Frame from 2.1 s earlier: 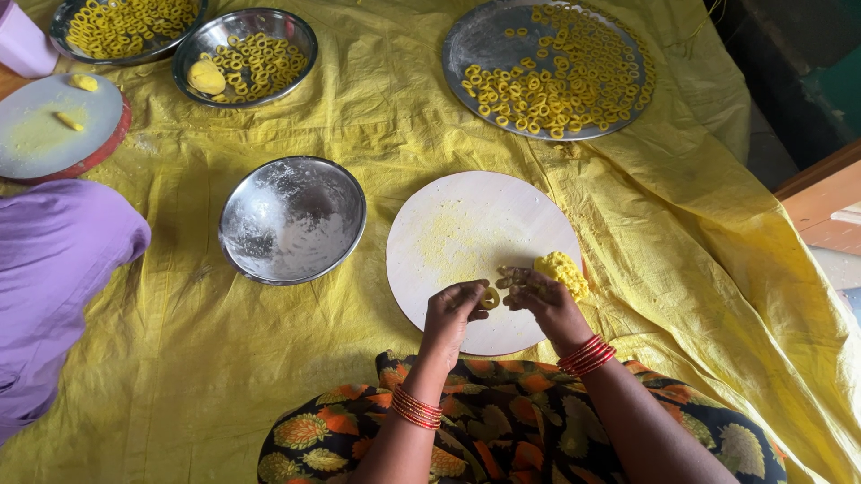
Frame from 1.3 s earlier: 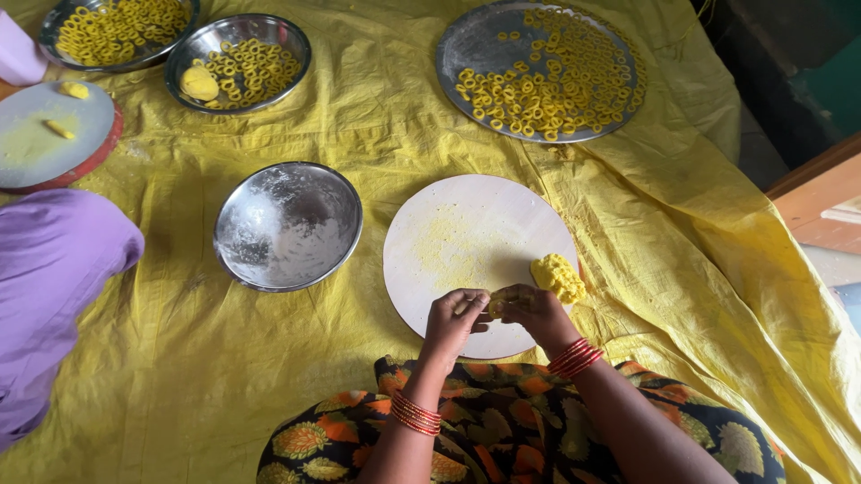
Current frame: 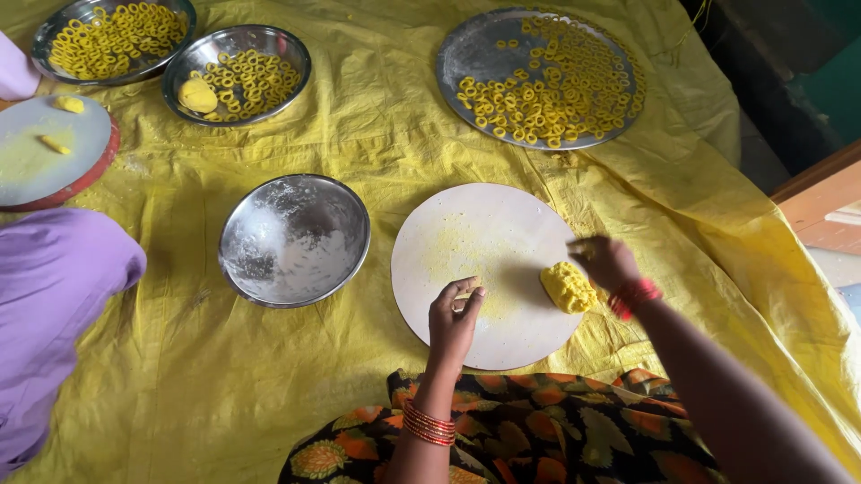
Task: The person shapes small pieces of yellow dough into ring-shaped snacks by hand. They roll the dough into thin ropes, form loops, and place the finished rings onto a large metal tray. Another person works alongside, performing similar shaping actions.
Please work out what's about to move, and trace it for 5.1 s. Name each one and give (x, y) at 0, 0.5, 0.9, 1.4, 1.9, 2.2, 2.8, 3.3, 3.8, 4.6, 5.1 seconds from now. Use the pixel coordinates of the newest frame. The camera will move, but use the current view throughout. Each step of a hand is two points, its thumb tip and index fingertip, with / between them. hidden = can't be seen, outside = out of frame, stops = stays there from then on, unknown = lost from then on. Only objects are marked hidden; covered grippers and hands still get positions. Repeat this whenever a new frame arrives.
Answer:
small piece of yellow dough: hidden hidden hidden hidden hidden hidden hidden hidden (516, 299) (492, 316) (501, 306)
left hand: (482, 290)/(478, 283) (485, 294)/(478, 286) (487, 296)/(480, 289) (487, 296)/(481, 288) (488, 296)/(481, 288) (486, 296)/(481, 287) (486, 297)/(480, 288) (486, 298)/(479, 289) (449, 287)/(475, 259) (424, 292)/(467, 259) (511, 315)/(506, 295)
right hand: (568, 254)/(566, 244) (559, 300)/(563, 274) (558, 289)/(562, 281) (575, 282)/(577, 271) (567, 282)/(564, 276) (574, 280)/(571, 275) (583, 265)/(579, 260) (562, 273)/(559, 268) (548, 332)/(531, 287) (500, 335)/(498, 309) (513, 325)/(512, 306)

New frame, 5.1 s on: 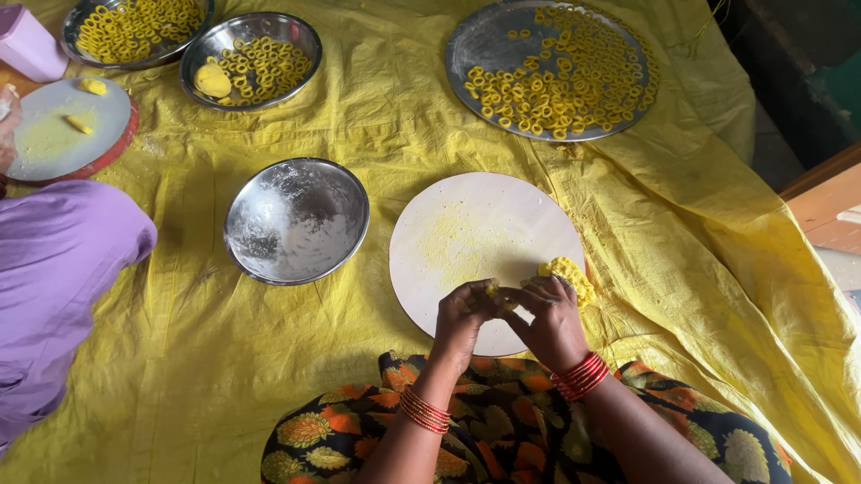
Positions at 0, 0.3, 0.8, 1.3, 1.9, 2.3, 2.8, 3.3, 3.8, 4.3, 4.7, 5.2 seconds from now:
small piece of yellow dough: (492, 292) (476, 288) (475, 286) (474, 284) (474, 283) (484, 290) (502, 295) (433, 305) (476, 317) (462, 312) (451, 308) (438, 303)
left hand: (501, 300)/(499, 281) (471, 281)/(476, 270) (479, 292)/(475, 275) (482, 290)/(476, 275) (475, 288)/(474, 276) (481, 290)/(472, 269) (463, 283)/(467, 259) (384, 277)/(401, 240) (424, 300)/(451, 253) (458, 310)/(498, 275) (418, 291)/(479, 259) (371, 292)/(419, 249)
right hand: (503, 311)/(503, 292) (542, 276)/(543, 267) (577, 263)/(589, 261) (566, 280)/(570, 277) (576, 277)/(584, 255) (523, 294)/(520, 285) (508, 301)/(510, 286) (447, 391)/(450, 331) (493, 322)/(491, 276) (503, 323)/(512, 260) (479, 361)/(479, 288) (455, 405)/(451, 323)

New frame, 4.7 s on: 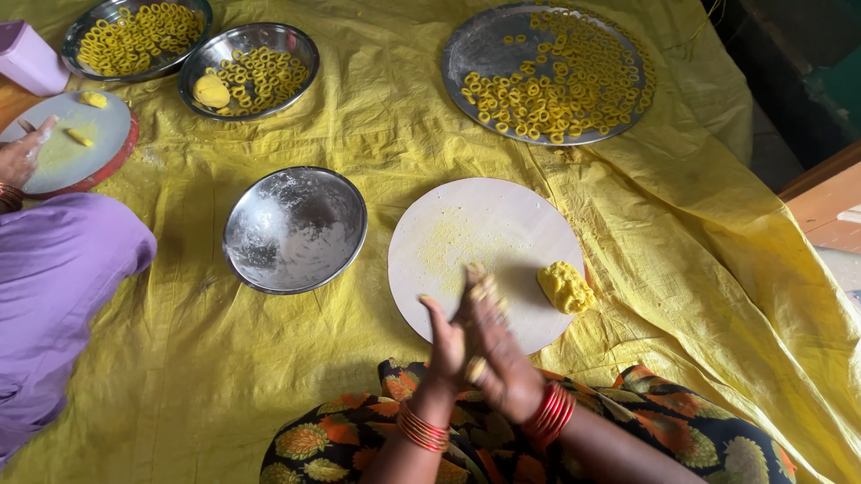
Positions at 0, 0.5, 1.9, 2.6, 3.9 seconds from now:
small piece of yellow dough: (453, 312) (439, 307) (443, 302) (468, 311) (497, 304)
left hand: (419, 296)/(480, 262) (373, 297)/(420, 253) (382, 294)/(425, 249) (407, 292)/(475, 261) (497, 309)/(501, 295)
right hand: (480, 365)/(480, 292) (457, 410)/(452, 327) (463, 394)/(456, 315) (471, 352)/(475, 280) (512, 307)/(514, 294)

